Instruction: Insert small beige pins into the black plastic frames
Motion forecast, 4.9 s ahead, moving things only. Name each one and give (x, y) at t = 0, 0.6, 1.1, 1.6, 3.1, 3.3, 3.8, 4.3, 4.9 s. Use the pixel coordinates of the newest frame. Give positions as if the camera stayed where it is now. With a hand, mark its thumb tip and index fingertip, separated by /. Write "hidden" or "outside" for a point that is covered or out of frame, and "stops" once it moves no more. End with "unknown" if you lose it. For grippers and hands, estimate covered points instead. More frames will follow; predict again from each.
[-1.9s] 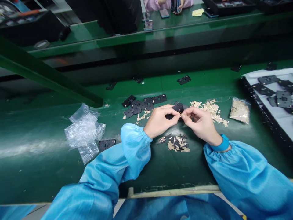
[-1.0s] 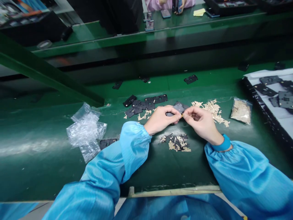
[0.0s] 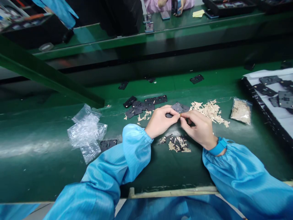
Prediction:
small beige pin: (180, 115) (181, 115) (183, 114) (182, 122) (183, 115) (180, 115) (179, 118) stops
left hand: (179, 115)/(179, 119) (177, 116)/(178, 118) (178, 120)/(182, 110) (178, 123)/(181, 112) (173, 108)/(171, 104) (175, 109)/(174, 105) (175, 111)/(175, 106) stops
right hand: (183, 119)/(180, 119) (187, 115)/(184, 117) (186, 114)/(186, 115) (184, 124)/(186, 126) (183, 116)/(186, 116) (181, 119)/(183, 118) (181, 123)/(181, 121) stops

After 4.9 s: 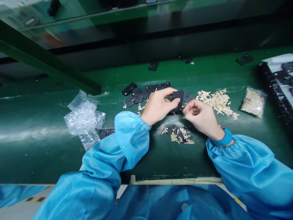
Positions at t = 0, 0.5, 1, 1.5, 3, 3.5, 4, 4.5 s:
left hand: (179, 100)/(181, 97) (179, 101)/(181, 98) (181, 100)/(181, 96) (184, 100)/(183, 96) (187, 99)/(185, 93) (187, 95)/(183, 95) (185, 93)/(180, 90) (186, 95)/(181, 93)
right hand: (184, 114)/(186, 112) (183, 115)/(184, 113) (184, 113)/(185, 112) (183, 110)/(186, 111) (191, 106)/(191, 113) (190, 109)/(190, 109) (186, 111)/(187, 107) (184, 109)/(188, 111)

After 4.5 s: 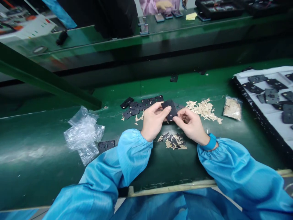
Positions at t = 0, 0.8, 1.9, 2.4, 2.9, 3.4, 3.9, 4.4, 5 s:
black plastic frame: (169, 110) (215, 86) stops
black plastic frame: (174, 78) (174, 78) (184, 75) (159, 123) (150, 125) (166, 132) (159, 124) (164, 128) (161, 121)
small beige pin: hidden hidden hidden hidden hidden (177, 133) (175, 132) (174, 128) (175, 127)
left hand: (173, 107)/(170, 105) (160, 101)/(161, 99) (178, 78)/(180, 76) (160, 115)/(157, 113) (155, 118)/(152, 115) (167, 123)/(168, 123) (161, 114)/(161, 110) (173, 129)/(171, 122) (171, 122)/(169, 118)
right hand: (174, 118)/(178, 120) (176, 103)/(176, 106) (178, 108)/(177, 115) (172, 121)/(176, 123) (172, 136)/(173, 135) (175, 132)/(177, 133) (173, 129)/(175, 133) (173, 126)/(176, 129) (173, 129)/(174, 125)

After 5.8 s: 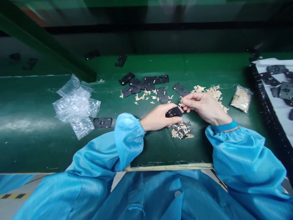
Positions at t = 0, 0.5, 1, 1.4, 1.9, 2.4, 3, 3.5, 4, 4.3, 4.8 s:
black plastic frame: (174, 113) (174, 113) (169, 98) (168, 96) (169, 99) (164, 96) (167, 97) (166, 96) (166, 96) (166, 96) (162, 94)
small beige pin: (180, 105) (180, 105) (179, 103) (177, 103) (177, 103) (180, 98) (177, 102) stops
left hand: (183, 119)/(181, 114) (181, 126)/(179, 117) (176, 102)/(171, 100) (175, 102)/(171, 99) (174, 102)/(171, 99) (170, 98)/(166, 96) (175, 102)/(172, 97) stops
right hand: (182, 101)/(182, 103) (180, 102)/(180, 104) (178, 100)/(180, 102) (176, 104)/(180, 105) (175, 104)/(180, 105) (180, 101)/(182, 102) (178, 103)/(180, 105) (179, 104)/(176, 103) (179, 105)/(175, 104) stops

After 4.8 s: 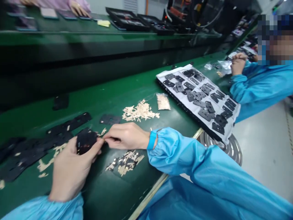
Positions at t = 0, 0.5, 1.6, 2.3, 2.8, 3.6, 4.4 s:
black plastic frame: (77, 145) (69, 147) (76, 143) (91, 142) stops
right hand: (107, 140)/(103, 144) (113, 128)/(117, 131) (104, 143)/(110, 140) (111, 144)/(114, 144) (110, 144)/(113, 145) (110, 143)/(113, 144) (109, 146)/(111, 146)

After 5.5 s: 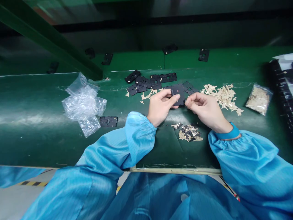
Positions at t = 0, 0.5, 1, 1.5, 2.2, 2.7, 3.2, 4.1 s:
right hand: (184, 103)/(187, 104) (184, 102)/(187, 103) (186, 104)/(186, 105) (188, 106)/(189, 107) (186, 102)/(188, 105) (185, 102)/(188, 105) (186, 103)/(188, 106) (190, 100)/(192, 106)

